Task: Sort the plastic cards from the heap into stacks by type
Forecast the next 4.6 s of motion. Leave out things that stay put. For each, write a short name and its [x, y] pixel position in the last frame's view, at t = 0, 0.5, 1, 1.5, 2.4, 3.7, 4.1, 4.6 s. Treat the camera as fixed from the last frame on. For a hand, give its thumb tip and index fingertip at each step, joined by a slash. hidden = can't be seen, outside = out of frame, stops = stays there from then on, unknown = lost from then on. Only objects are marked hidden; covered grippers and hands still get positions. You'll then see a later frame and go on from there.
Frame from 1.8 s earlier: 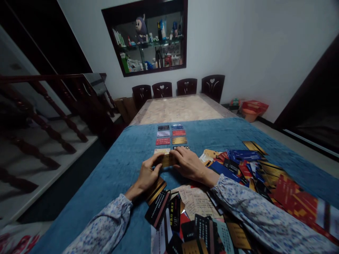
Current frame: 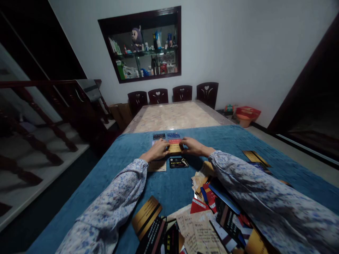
blue plastic card: [224, 196] [224, 196] [224, 196] [224, 196] [224, 196] [228, 200] [220, 197] [207, 195]
left hand: [169, 153]/[171, 149] [169, 154]/[169, 154] [170, 155]/[171, 153] [170, 155]/[171, 153] [184, 160]/[187, 154] [228, 214]/[233, 206] [212, 206]/[219, 207] [188, 197]/[199, 194]
right hand: [183, 152]/[181, 149] [183, 154]/[181, 151] [183, 154]/[181, 151] [184, 154]/[182, 152] [200, 152]/[194, 148] [226, 186]/[210, 183] [218, 190]/[203, 186] [206, 183]/[201, 184]

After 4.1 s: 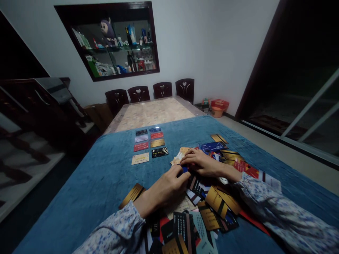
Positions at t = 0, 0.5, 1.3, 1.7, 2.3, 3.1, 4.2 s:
blue plastic card: [186, 169] [176, 169] [170, 166] [169, 167] [164, 166] [161, 165] [161, 154]
left hand: [184, 179]/[190, 179] [165, 177]/[174, 172] [160, 170]/[165, 166] [164, 166]/[165, 162] [156, 169]/[163, 158] [155, 173]/[153, 163] [154, 162]/[158, 149]
right hand: [190, 167]/[179, 167] [181, 164]/[177, 166] [180, 158]/[174, 158] [174, 158]/[170, 160] [175, 163]/[167, 160] [171, 169]/[166, 158] [171, 159]/[166, 150]

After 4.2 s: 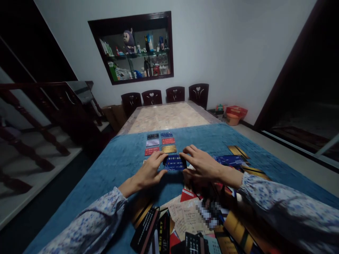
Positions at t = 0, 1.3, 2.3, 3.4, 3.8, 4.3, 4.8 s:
blue plastic card: [174, 163] [167, 133] stops
left hand: [165, 170]/[171, 156] [162, 137]/[163, 135] [162, 139]/[164, 136] [171, 142]/[174, 138] [191, 154]/[197, 150] [243, 185]/[254, 182] [315, 240]/[312, 226]
right hand: [184, 169]/[179, 158] [172, 137]/[170, 133] [172, 137]/[171, 135] [178, 133]/[175, 131] [199, 143]/[194, 141] [253, 159]/[247, 159] [255, 162]/[249, 162]

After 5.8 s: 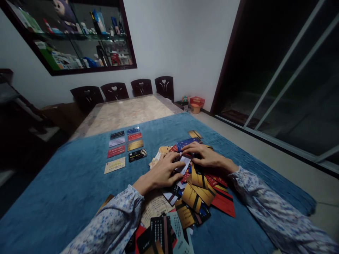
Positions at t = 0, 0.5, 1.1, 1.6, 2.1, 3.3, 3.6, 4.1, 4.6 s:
lavender plastic card: [183, 166] [179, 161] [170, 159] [168, 156] [154, 158] [144, 164] [143, 163] [139, 158] [126, 154]
left hand: [182, 176]/[186, 167] [175, 169]/[179, 169] [162, 165]/[169, 162] [163, 167]/[170, 165] [151, 160]/[152, 156] [137, 170]/[141, 162] [135, 169]/[139, 161] [133, 168]/[134, 151] [120, 163]/[123, 150]
right hand: [193, 159]/[181, 157] [184, 161]/[178, 161] [177, 160]/[176, 160] [175, 152]/[173, 154] [155, 154]/[154, 155] [155, 165]/[148, 158] [154, 164]/[148, 156] [151, 159]/[144, 150] [138, 156]/[130, 149]

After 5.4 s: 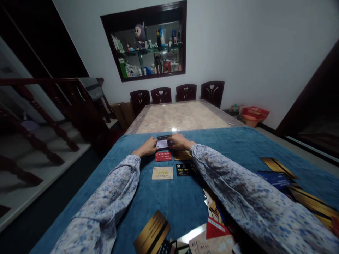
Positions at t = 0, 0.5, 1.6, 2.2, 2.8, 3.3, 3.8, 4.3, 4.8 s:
gold card with black stripe: [151, 233] [151, 233] [151, 233] [151, 233] [151, 251] [153, 251] [168, 239] [174, 230] [167, 222]
left hand: [157, 149]/[159, 144] [157, 150]/[159, 147] [157, 150]/[159, 146] [153, 158]/[157, 148] [144, 206]/[151, 189] [155, 252]/[155, 244] [169, 248]/[172, 218] [172, 239]/[181, 229] [158, 215]/[166, 213]
right hand: [171, 148]/[169, 145] [171, 149]/[169, 147] [170, 149]/[168, 147] [170, 156]/[166, 152] [166, 236]/[156, 226] [169, 241]/[159, 231] [175, 231]/[168, 220] [182, 221]/[177, 217] [183, 206]/[175, 207]

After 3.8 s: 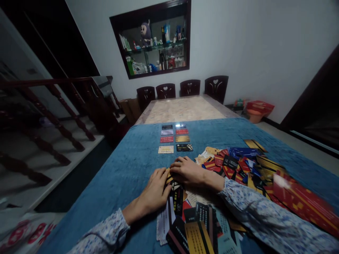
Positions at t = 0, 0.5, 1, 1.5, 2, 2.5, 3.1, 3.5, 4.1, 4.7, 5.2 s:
gold card with black stripe: [168, 177] [172, 172] [168, 169] [169, 166] [167, 163] [169, 158] [177, 148] [182, 139] stops
left hand: [170, 187]/[172, 173] [171, 180]/[177, 177] [163, 169]/[168, 169] [161, 168]/[167, 164] [159, 165]/[163, 159] [160, 163]/[164, 153] [168, 154]/[172, 142] [175, 144]/[178, 137] [176, 140]/[178, 136] [176, 141]/[178, 139] [176, 142]/[178, 140]
right hand: [174, 178]/[169, 175] [178, 175]/[175, 173] [179, 167]/[175, 168] [179, 166]/[171, 161] [178, 167]/[172, 157] [179, 157]/[173, 152] [186, 152]/[180, 144] [189, 144]/[185, 137] [188, 141]/[185, 136] [188, 142]/[186, 138] [188, 141]/[186, 138]

